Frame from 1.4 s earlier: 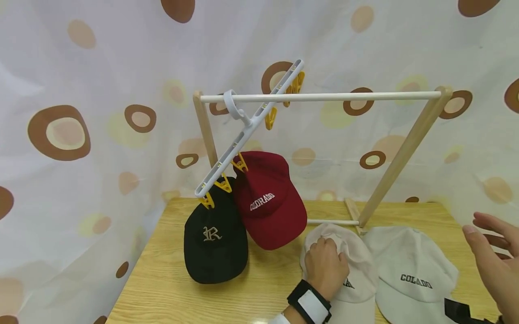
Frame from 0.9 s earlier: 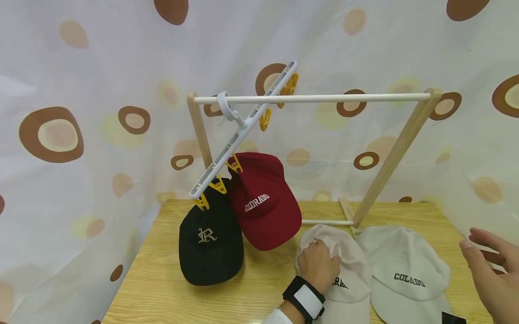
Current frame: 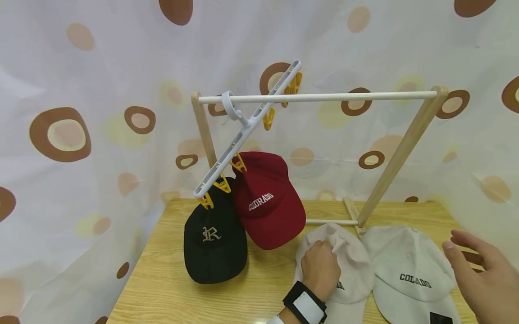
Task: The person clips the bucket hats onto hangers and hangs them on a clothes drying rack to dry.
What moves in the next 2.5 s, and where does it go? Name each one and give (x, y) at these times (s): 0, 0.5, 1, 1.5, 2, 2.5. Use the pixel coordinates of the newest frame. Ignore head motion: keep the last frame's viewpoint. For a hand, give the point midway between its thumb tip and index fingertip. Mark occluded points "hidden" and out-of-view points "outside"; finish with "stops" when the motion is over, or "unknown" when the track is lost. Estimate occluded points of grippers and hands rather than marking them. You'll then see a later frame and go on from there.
cream COLORADO cap: (339, 273) (339, 272) (345, 265) (345, 262) (337, 261) (332, 259)
left hand: (336, 251) (334, 250) (337, 243) (336, 241) (329, 241) (320, 241)
right hand: (450, 233) (440, 235) (423, 228) (403, 209) (354, 175) (314, 157)

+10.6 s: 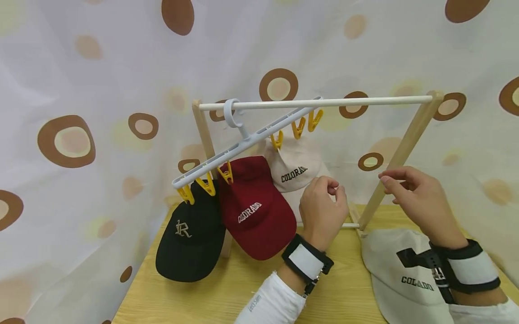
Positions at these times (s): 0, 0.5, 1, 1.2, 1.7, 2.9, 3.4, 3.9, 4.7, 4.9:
pale gray COLADO cap: (405, 279) (405, 279) (414, 274) (409, 269) (406, 266) (408, 275) (406, 279) (402, 275) (387, 267) (376, 262)
left hand: (341, 186) (379, 215) (403, 260) (414, 272) (412, 274) (405, 279) (400, 282) (395, 277) (376, 263) (369, 259)
right hand: (382, 177) (422, 186) (446, 197) (447, 198) (466, 209) (500, 236) (494, 237) (483, 233) (436, 211) (423, 204)

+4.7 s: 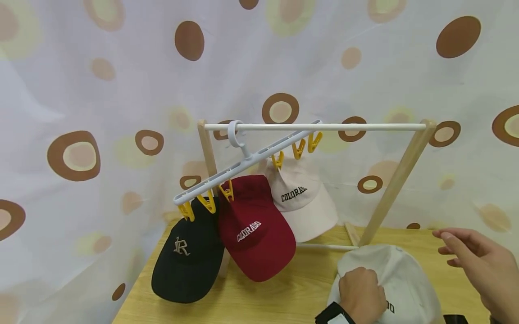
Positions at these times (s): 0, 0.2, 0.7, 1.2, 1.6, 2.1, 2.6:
pale gray COLADO cap: (386, 287) (375, 281) (371, 274) (366, 274) (356, 270) (346, 267) hidden
left hand: (377, 285) (369, 280) (361, 271) (357, 271) (350, 273) (337, 279) unknown
right hand: (434, 231) (421, 223) (377, 201) (348, 184) (333, 168) (323, 148) unknown

